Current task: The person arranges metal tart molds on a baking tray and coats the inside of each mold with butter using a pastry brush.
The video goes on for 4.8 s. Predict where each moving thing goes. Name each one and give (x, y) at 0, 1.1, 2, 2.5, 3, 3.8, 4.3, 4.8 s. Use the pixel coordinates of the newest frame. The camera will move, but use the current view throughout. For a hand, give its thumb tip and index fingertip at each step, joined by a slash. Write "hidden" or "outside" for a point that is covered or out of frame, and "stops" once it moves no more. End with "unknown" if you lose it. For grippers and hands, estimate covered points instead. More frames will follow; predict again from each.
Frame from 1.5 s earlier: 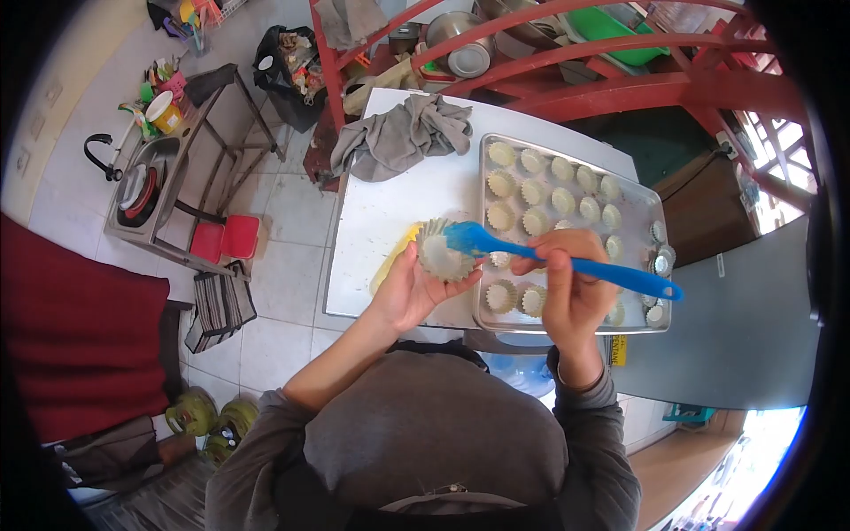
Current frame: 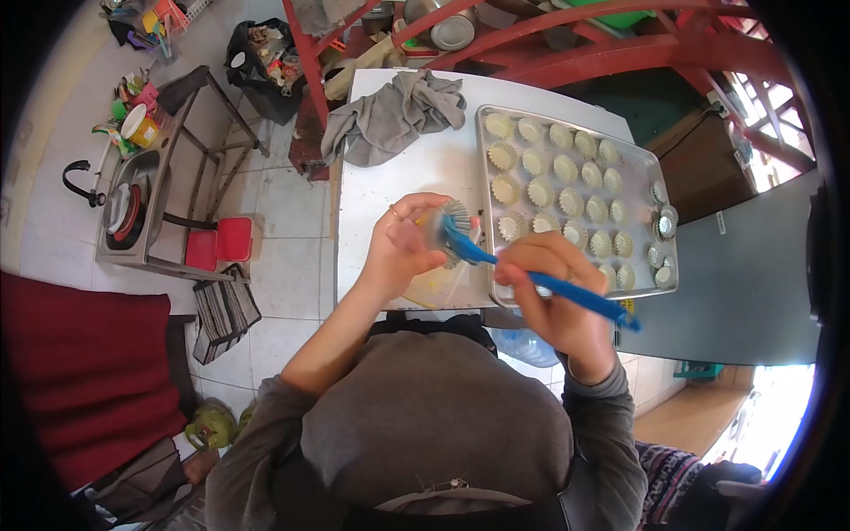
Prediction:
blue pastry brush: (542, 280) (429, 258) (486, 300) (510, 275) (506, 239) (525, 288) (531, 259) (538, 274)
fluted metal tart mold: (449, 232) (359, 280) (406, 258) (417, 256) (412, 266) (425, 264) (430, 265) (419, 242)
left hand: (442, 257)/(443, 199) (349, 291)/(367, 255) (398, 292)/(410, 226) (396, 291)/(419, 224) (381, 284)/(427, 228) (406, 307)/(434, 232) (408, 305)/(435, 231) (423, 259)/(415, 214)
right hand: (508, 271)/(509, 261) (422, 259)/(423, 259) (468, 292)/(470, 296) (481, 269)/(475, 267) (512, 230)/(489, 234) (500, 287)/(491, 289) (513, 260)/(496, 264) (495, 263)/(497, 254)

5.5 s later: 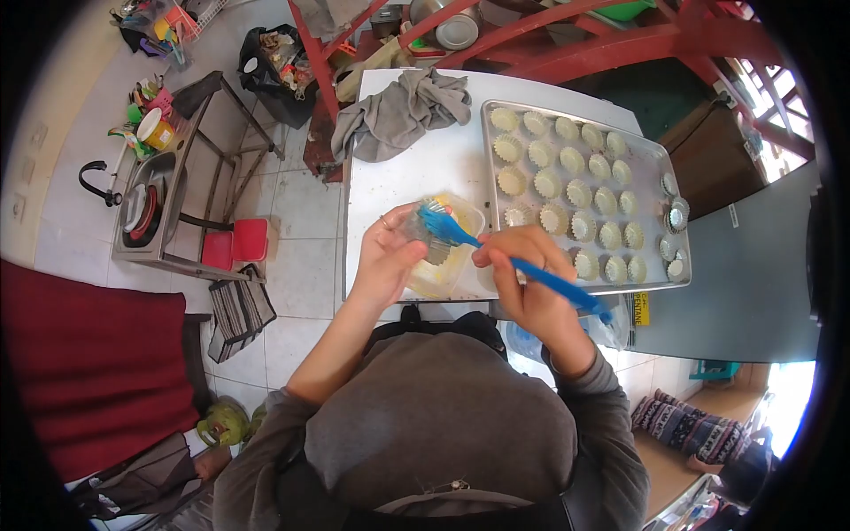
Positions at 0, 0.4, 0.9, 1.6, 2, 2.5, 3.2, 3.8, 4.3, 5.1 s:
blue pastry brush: (515, 263) (548, 274) (559, 259) (590, 196) (660, 233) (709, 259) (714, 326) (709, 324) (706, 332) (712, 293)
fluted metal tart mold: (430, 232) (423, 236) (421, 230) (464, 252) (501, 248) (609, 228) (636, 154) stops
left hand: (422, 247)/(427, 205) (417, 270)/(429, 205) (393, 254)/(429, 196) (420, 257)/(484, 210) (487, 253)/(524, 216) (631, 231)/(622, 207) (643, 169)/(649, 145) (639, 163)/(649, 141) (672, 230)/(673, 210) (662, 265)/(651, 235)
right hand: (489, 253)/(490, 245) (499, 275)/(496, 261) (519, 276)/(517, 271) (570, 194)/(557, 198) (638, 234)/(628, 231) (707, 254)/(699, 256) (722, 327)/(716, 324) (716, 325)/(710, 322) (714, 334)/(707, 331) (725, 299)/(714, 293)

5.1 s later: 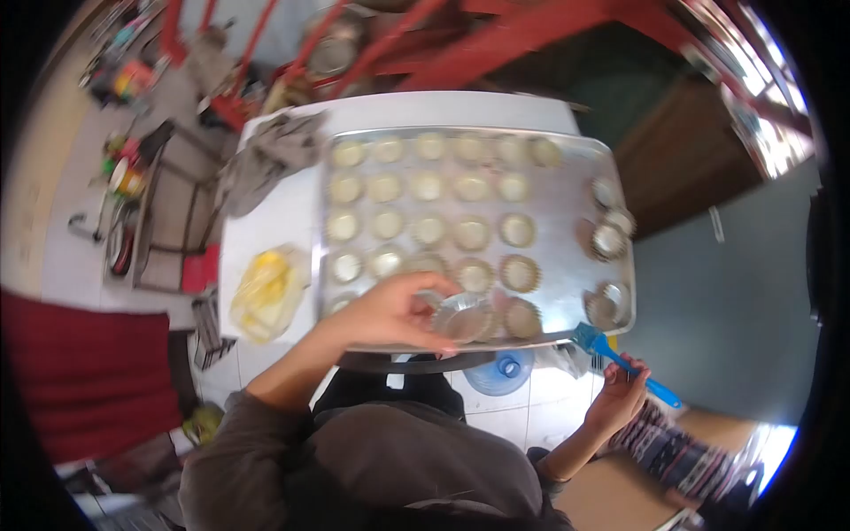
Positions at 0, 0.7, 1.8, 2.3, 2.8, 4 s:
blue pastry brush: (627, 365) (234, 264) (202, 279) (187, 309) (236, 252) (192, 294)
fluted metal tart mold: (462, 317) (206, 309) (203, 291) stops
left hand: (447, 349)/(459, 297) (209, 325)/(195, 297) (204, 310)/(187, 276) stops
right hand: (650, 376)/(633, 364) (229, 271)/(229, 264) (196, 279)/(202, 279) (184, 307)/(181, 299) (230, 249)/(236, 253) (189, 293)/(189, 290)

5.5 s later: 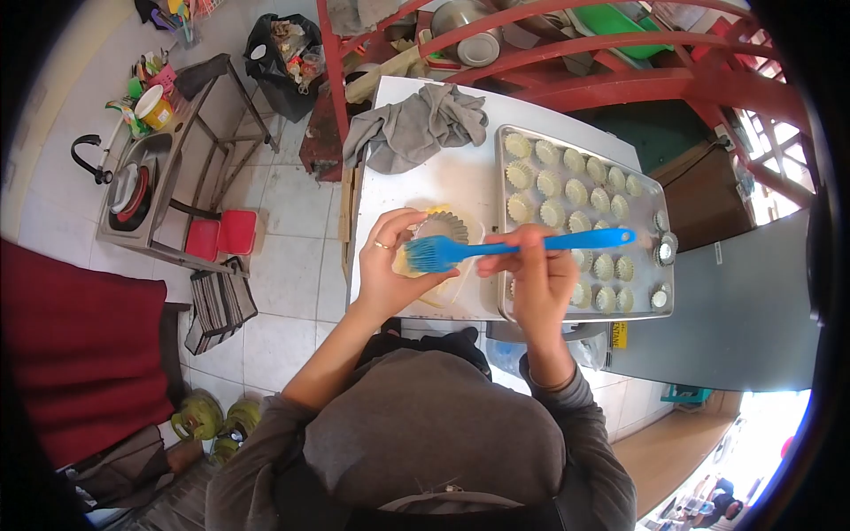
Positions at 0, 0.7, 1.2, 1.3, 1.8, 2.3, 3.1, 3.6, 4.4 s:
blue pastry brush: (521, 246) (544, 256) (530, 266) (536, 269) (511, 268) (550, 257) (605, 267) (588, 271) (589, 261)
fluted metal tart mold: (440, 238) (452, 249) (454, 258) (454, 263) (454, 270) (467, 273) (504, 266) (516, 277) (503, 268)
left hand: (453, 268)/(425, 216) (465, 281)/(437, 223) (456, 286)/(450, 231) (453, 293)/(454, 242) (449, 297)/(460, 245) (467, 301)/(462, 248) (511, 297)/(490, 241) (519, 296)/(510, 250) (506, 291)/(491, 247)
right hand: (532, 233)/(505, 238) (542, 244)/(523, 246) (507, 264)/(503, 260) (509, 276)/(511, 267) (484, 277)/(492, 272) (512, 265)/(513, 261) (566, 274)/(577, 257) (565, 269)/(569, 264) (560, 273)/(551, 276)

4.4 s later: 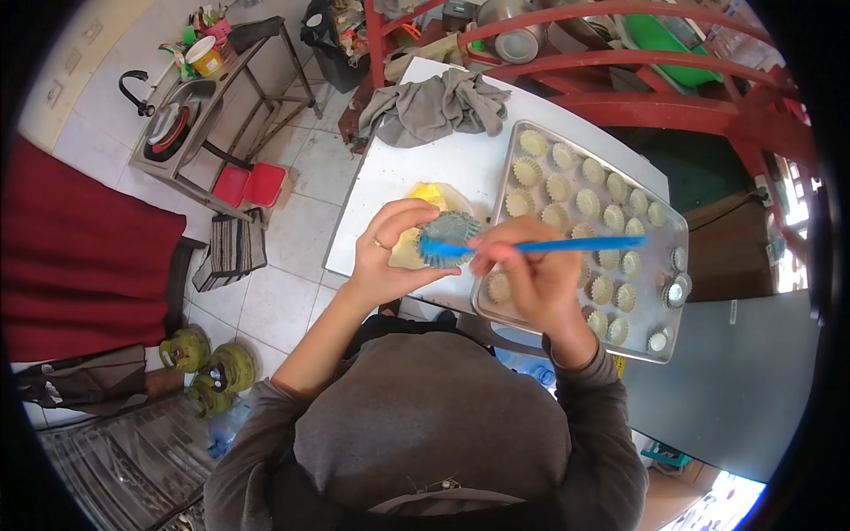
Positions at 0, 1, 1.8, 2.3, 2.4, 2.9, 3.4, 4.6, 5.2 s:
blue pastry brush: (534, 246) (550, 230) (547, 251) (518, 241) (518, 234) (472, 298) (571, 315) (682, 418) (676, 420)
fluted metal tart mold: (449, 240) (444, 236) (444, 238) (440, 235) (437, 234) (435, 234) (472, 249) (655, 248) (654, 244)
left hand: (453, 268)/(434, 213) (440, 256)/(436, 213) (444, 263)/(439, 215) (432, 256)/(427, 211) (432, 256)/(424, 207) (432, 263)/(421, 201) (468, 271)/(471, 225) (657, 265)/(670, 243) (678, 268)/(691, 250)
right hand: (494, 250)/(484, 252) (504, 232)/(502, 231) (504, 273)/(507, 261) (473, 241)/(469, 243) (466, 233)/(463, 235) (443, 272)/(453, 262) (536, 282)/(541, 282) (687, 414)/(679, 411) (681, 417)/(674, 414)

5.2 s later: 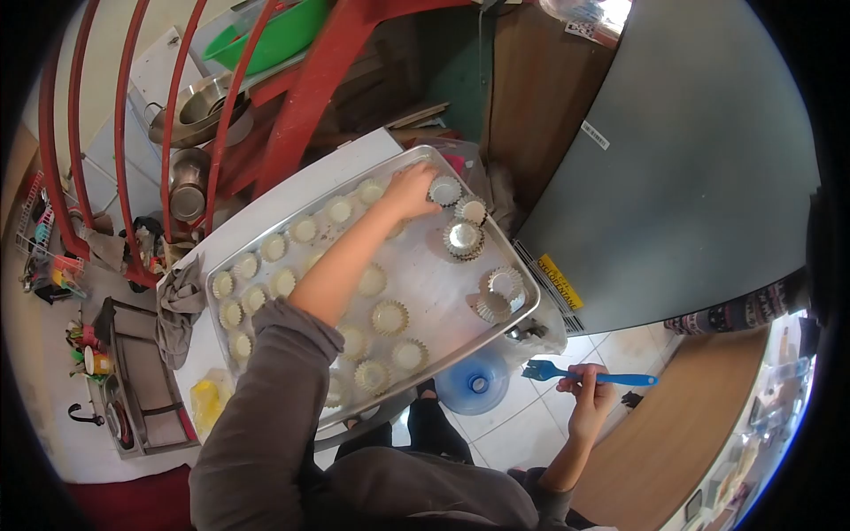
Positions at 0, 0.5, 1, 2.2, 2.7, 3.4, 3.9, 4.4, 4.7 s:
blue pastry brush: (588, 377) (595, 373) hidden (185, 398) (180, 397) (177, 365) (151, 448) (146, 451) (142, 454)
fluted metal tart mold: (445, 190) (446, 187) (447, 189) (180, 459) (190, 443) (169, 432) stops
left hand: (436, 211)/(435, 173) (443, 207)/(443, 174) (446, 206)/(446, 168) (186, 465)/(164, 452) (192, 455)/(175, 439) (172, 446)/(152, 427) (169, 450)/(143, 422) (139, 451)/(151, 416) (143, 449)/(157, 416)

